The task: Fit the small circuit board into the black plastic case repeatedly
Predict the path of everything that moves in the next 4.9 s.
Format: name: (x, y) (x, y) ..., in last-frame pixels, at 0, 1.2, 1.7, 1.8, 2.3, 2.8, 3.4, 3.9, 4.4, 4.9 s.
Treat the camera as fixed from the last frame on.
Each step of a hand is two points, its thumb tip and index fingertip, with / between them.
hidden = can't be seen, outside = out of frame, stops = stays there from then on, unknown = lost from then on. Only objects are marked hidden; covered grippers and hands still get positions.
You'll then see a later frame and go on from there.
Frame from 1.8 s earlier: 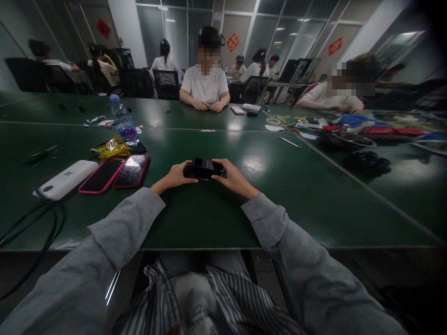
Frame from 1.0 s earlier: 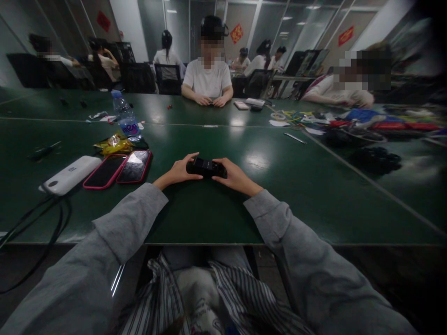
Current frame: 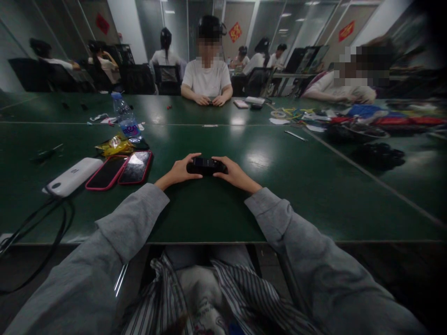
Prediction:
black plastic case: (207, 166) (247, 152) (229, 147) (217, 153) (209, 162) (211, 162) (207, 165) (207, 165) (208, 165) (212, 161)
right hand: (214, 174)/(212, 158) (248, 157)/(256, 148) (231, 157)/(235, 144) (222, 162)/(224, 147) (215, 170)/(214, 155) (216, 170)/(216, 155) (215, 175)/(213, 158) (215, 172)/(213, 157) (214, 173)/(213, 158) (217, 167)/(216, 153)

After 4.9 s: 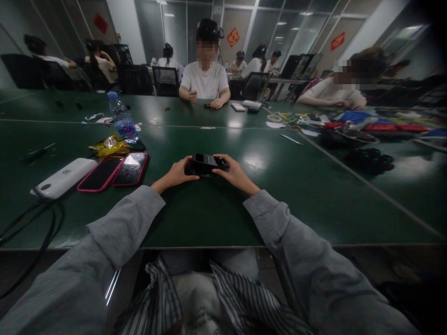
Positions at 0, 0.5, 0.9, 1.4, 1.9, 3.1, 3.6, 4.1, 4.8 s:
black plastic case: (210, 164) (240, 151) (243, 154) (243, 155) (241, 153) (209, 165) (205, 168) (204, 167) (211, 161)
right hand: (214, 170)/(214, 156) (241, 155)/(247, 147) (244, 157)/(251, 151) (244, 160)/(251, 152) (241, 158)/(248, 150) (212, 173)/(213, 158) (211, 177)/(210, 162) (211, 177)/(208, 161) (215, 170)/(216, 154)

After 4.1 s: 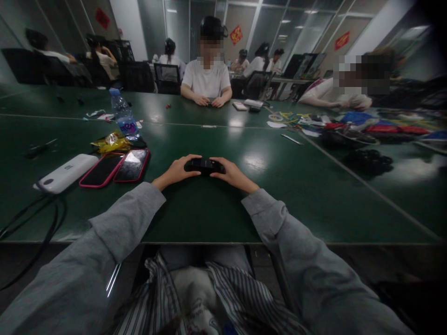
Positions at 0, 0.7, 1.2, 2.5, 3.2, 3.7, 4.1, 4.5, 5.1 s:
black plastic case: (205, 166) (211, 159) (248, 148) (211, 160) (205, 165) (205, 165) (206, 165) (228, 144) (245, 153)
right hand: (211, 175)/(209, 159) (216, 168)/(217, 153) (248, 156)/(255, 146) (215, 169)/(214, 152) (211, 174)/(209, 159) (211, 175)/(208, 159) (212, 173)/(210, 158) (230, 154)/(234, 140) (245, 159)/(255, 148)

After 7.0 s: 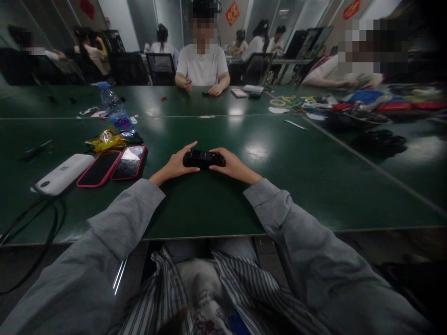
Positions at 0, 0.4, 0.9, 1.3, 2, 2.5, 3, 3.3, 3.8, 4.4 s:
black plastic case: (204, 159) (204, 159) (204, 158) (229, 133) (246, 142) (228, 139) (208, 152) (204, 158) stops
right hand: (211, 168)/(209, 153) (211, 167)/(208, 151) (211, 167)/(209, 151) (230, 144)/(234, 130) (246, 149)/(256, 136) (231, 147)/(235, 134) (214, 162)/(212, 145) (212, 165)/(208, 148) stops

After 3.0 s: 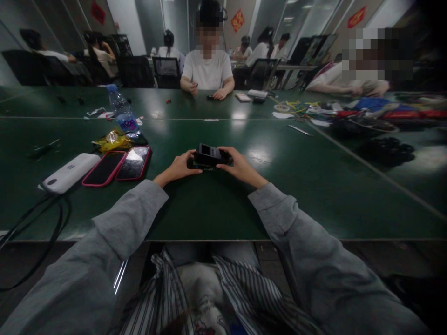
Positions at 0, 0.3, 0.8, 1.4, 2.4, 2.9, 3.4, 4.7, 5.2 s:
black plastic case: (213, 155) (209, 161) (208, 162) (210, 160) (251, 146) (228, 145) (212, 157) (213, 156) (209, 162)
right hand: (219, 165)/(218, 148) (217, 168)/(213, 151) (216, 171)/(212, 153) (216, 169)/(215, 153) (250, 152)/(260, 142) (231, 155)/(234, 140) (217, 165)/(216, 148) (218, 166)/(216, 149) (215, 170)/(212, 153)

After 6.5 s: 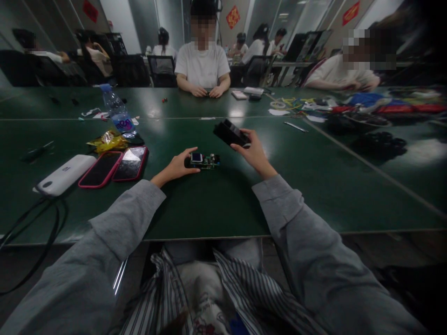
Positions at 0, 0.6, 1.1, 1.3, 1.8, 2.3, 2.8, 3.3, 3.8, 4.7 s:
black plastic case: (232, 135) (241, 144) (240, 145) (240, 145) (240, 145) (235, 143) (211, 151) (205, 159) (205, 158) (241, 138)
right hand: (232, 146)/(238, 131) (244, 151)/(250, 139) (243, 151)/(249, 140) (243, 151)/(249, 140) (243, 152)/(249, 140) (236, 151)/(242, 139) (215, 162)/(214, 146) (213, 169)/(211, 150) (212, 170)/(211, 151) (241, 146)/(249, 135)

